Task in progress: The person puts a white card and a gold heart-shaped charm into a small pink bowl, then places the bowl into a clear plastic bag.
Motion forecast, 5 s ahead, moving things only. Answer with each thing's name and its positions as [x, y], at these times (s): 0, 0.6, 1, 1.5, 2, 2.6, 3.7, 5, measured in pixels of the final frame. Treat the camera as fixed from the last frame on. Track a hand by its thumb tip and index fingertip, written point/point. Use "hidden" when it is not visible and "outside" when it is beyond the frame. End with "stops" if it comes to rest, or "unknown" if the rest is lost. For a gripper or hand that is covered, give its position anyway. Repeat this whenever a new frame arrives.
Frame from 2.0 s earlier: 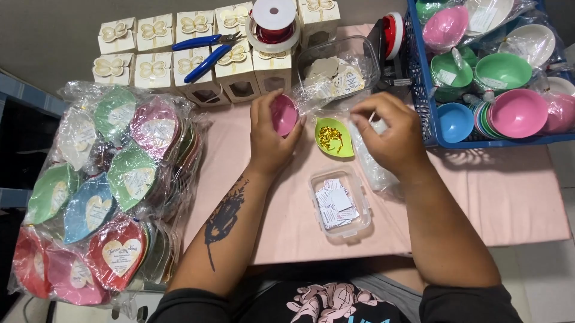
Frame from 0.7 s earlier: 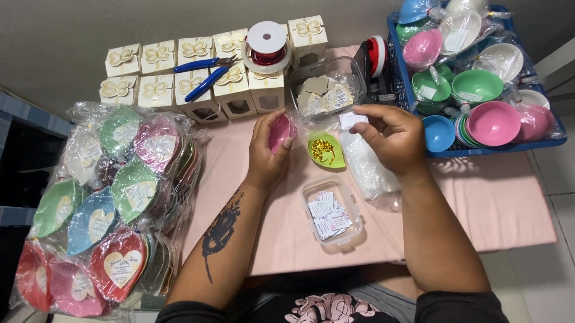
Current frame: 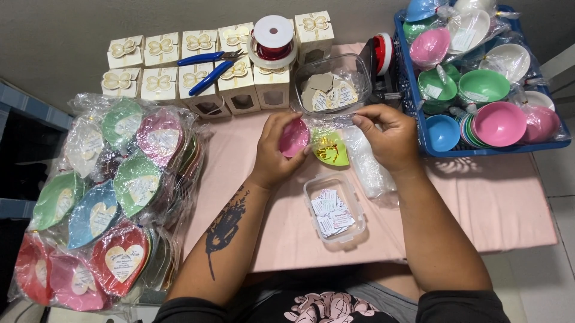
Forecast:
small pink bowl: [294, 137] [299, 142] [299, 140] [300, 138] [305, 140] [305, 141] [302, 144] [303, 153]
clear plastic bag: [319, 126] [316, 134] [317, 134] [315, 134] [319, 135] [320, 136] [318, 138] [303, 140]
small white printed card: [347, 121] [334, 130] [330, 134] [321, 136] [329, 133] [325, 135] [302, 149] hidden
left hand: [313, 148]/[300, 114] [320, 155]/[306, 119] [318, 153]/[304, 117] [315, 147]/[301, 116] [322, 151]/[307, 116] [322, 153]/[310, 117] [315, 150]/[307, 124] [297, 142]/[306, 138]
right hand: [352, 116]/[353, 111] [345, 124]/[341, 122] [341, 132]/[336, 131] [351, 123]/[331, 125] [333, 133]/[334, 126] [333, 134]/[332, 124] [336, 132]/[331, 131] [314, 158]/[302, 139]

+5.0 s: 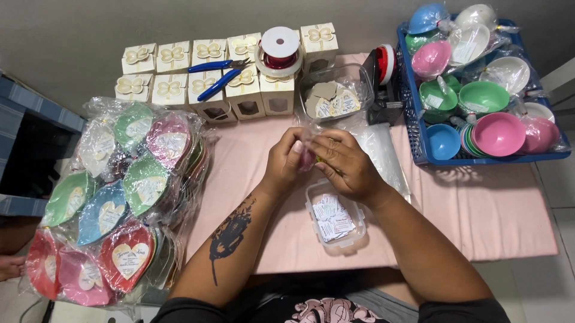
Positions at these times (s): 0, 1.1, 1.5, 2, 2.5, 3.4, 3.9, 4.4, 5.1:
small pink bowl: [306, 158] [306, 150] [308, 148] [306, 144] [310, 153] [306, 155] [307, 153] [312, 155] [314, 154]
clear plastic bag: [307, 145] [306, 137] [314, 141] [316, 142] [319, 144] [317, 145] [323, 147] [319, 152] [321, 151]
left hand: [301, 147]/[310, 143] [297, 144]/[311, 128] [309, 150]/[316, 128] [326, 152]/[312, 122] [325, 157]/[322, 131] [319, 155]/[323, 133] [317, 156]/[322, 139] [321, 156]/[323, 143] [324, 154]/[325, 141]
right hand: [317, 163]/[306, 144] [314, 158]/[307, 142] [314, 159]/[316, 143] [334, 142]/[330, 140] [335, 144]/[337, 139] [320, 149]/[318, 145] [324, 160]/[339, 123] [322, 155]/[323, 148] [330, 145]/[327, 140]

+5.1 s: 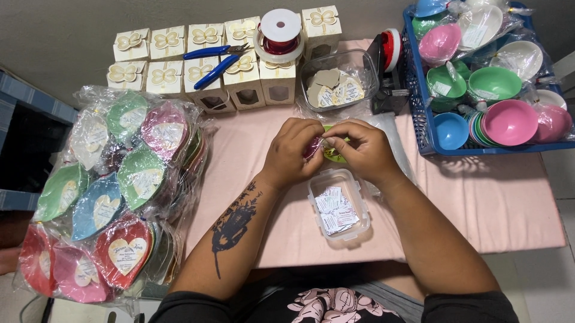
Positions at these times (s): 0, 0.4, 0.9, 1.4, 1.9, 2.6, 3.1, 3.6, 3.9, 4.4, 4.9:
small pink bowl: [313, 147] [305, 147] [311, 150] [313, 152] [312, 151] [313, 151] [309, 140] [306, 146] [303, 147] [309, 128] [313, 135]
clear plastic bag: [320, 144] [313, 144] [319, 147] [320, 149] [319, 147] [320, 146] [318, 143] [316, 146] [315, 146] [317, 132] [319, 135]
left hand: [323, 147]/[324, 134] [320, 148]/[323, 139] [324, 154]/[326, 138] [321, 152]/[322, 139] [324, 151]/[322, 136] [329, 146]/[322, 135] [302, 141]/[315, 122] [320, 148]/[321, 136] [319, 147]/[318, 140] [320, 143]/[321, 139] [317, 147]/[318, 135]
right hand: [329, 137]/[326, 133] [323, 148]/[315, 141] [327, 146]/[325, 141] [321, 151]/[322, 143] [324, 143]/[323, 138] [331, 139]/[326, 138] [331, 144]/[324, 146] [325, 143]/[324, 144] [326, 142]/[322, 139] [333, 137]/[328, 135] [334, 136]/[332, 132]

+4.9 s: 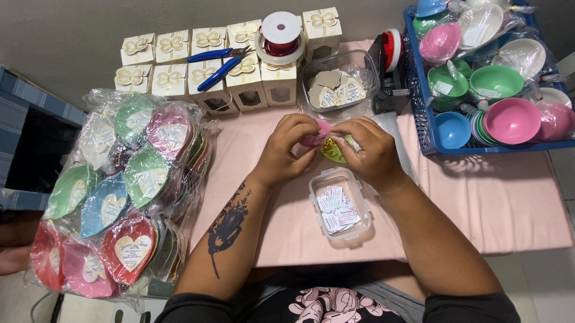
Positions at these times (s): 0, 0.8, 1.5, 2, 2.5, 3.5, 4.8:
small pink bowl: [314, 134] [303, 159] [305, 163] [302, 162] stops
clear plastic bag: [321, 134] [307, 155] [309, 155] [312, 152] [305, 148] [309, 148] [309, 149]
left hand: [319, 146]/[320, 134] [318, 164]/[315, 149] [319, 157]/[319, 151] [316, 153]/[318, 151] [313, 142]/[314, 142] [317, 148]/[317, 148] [317, 148]/[316, 148]
right hand: [335, 135]/[333, 131] [318, 152]/[312, 152] [324, 143]/[316, 142] [343, 133]/[329, 130] [342, 144]/[337, 141] stops

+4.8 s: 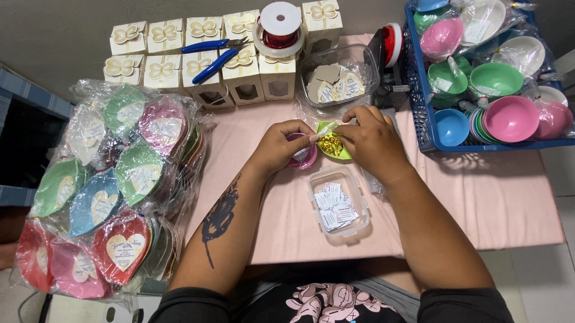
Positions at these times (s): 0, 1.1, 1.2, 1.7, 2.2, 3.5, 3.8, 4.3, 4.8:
small pink bowl: [301, 153] [302, 152] [301, 152] [306, 152] [309, 154] [313, 156] [311, 151] stops
clear plastic bag: [310, 144] [310, 143] [310, 143] [313, 143] [315, 143] [320, 146] [319, 143] [328, 138] [319, 145]
gold twist tie: hidden hidden [335, 134] [321, 137] [319, 136] [321, 139] [322, 137] [327, 133] [326, 134]
left hand: [317, 142]/[317, 142] [317, 142]/[317, 141] [317, 142]/[317, 141] [316, 133]/[319, 136] [316, 133]/[318, 140] [319, 138]/[321, 144] [320, 139]/[319, 133] [324, 138]/[326, 135] [324, 138]/[323, 130]
right hand: [341, 137]/[339, 135] [339, 137]/[337, 133] [340, 137]/[338, 132] [324, 140]/[324, 135] [323, 139]/[331, 117] [325, 141]/[324, 135] [327, 141]/[325, 134] [328, 135]/[329, 125] [329, 136]/[331, 131]

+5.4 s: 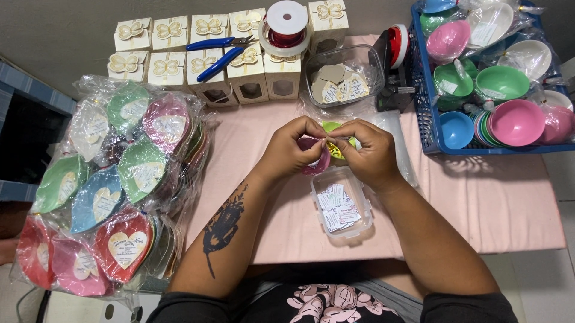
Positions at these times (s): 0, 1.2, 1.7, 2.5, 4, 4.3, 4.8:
clear plastic bag: [320, 150] [320, 152] [318, 146] [319, 148] [331, 136] [325, 142] [323, 142]
left hand: [327, 145]/[325, 138] [332, 148]/[329, 141] [327, 138]/[323, 134] [326, 144]/[325, 139] [322, 130]/[325, 135] [326, 138]/[325, 135] [327, 136]/[325, 131]

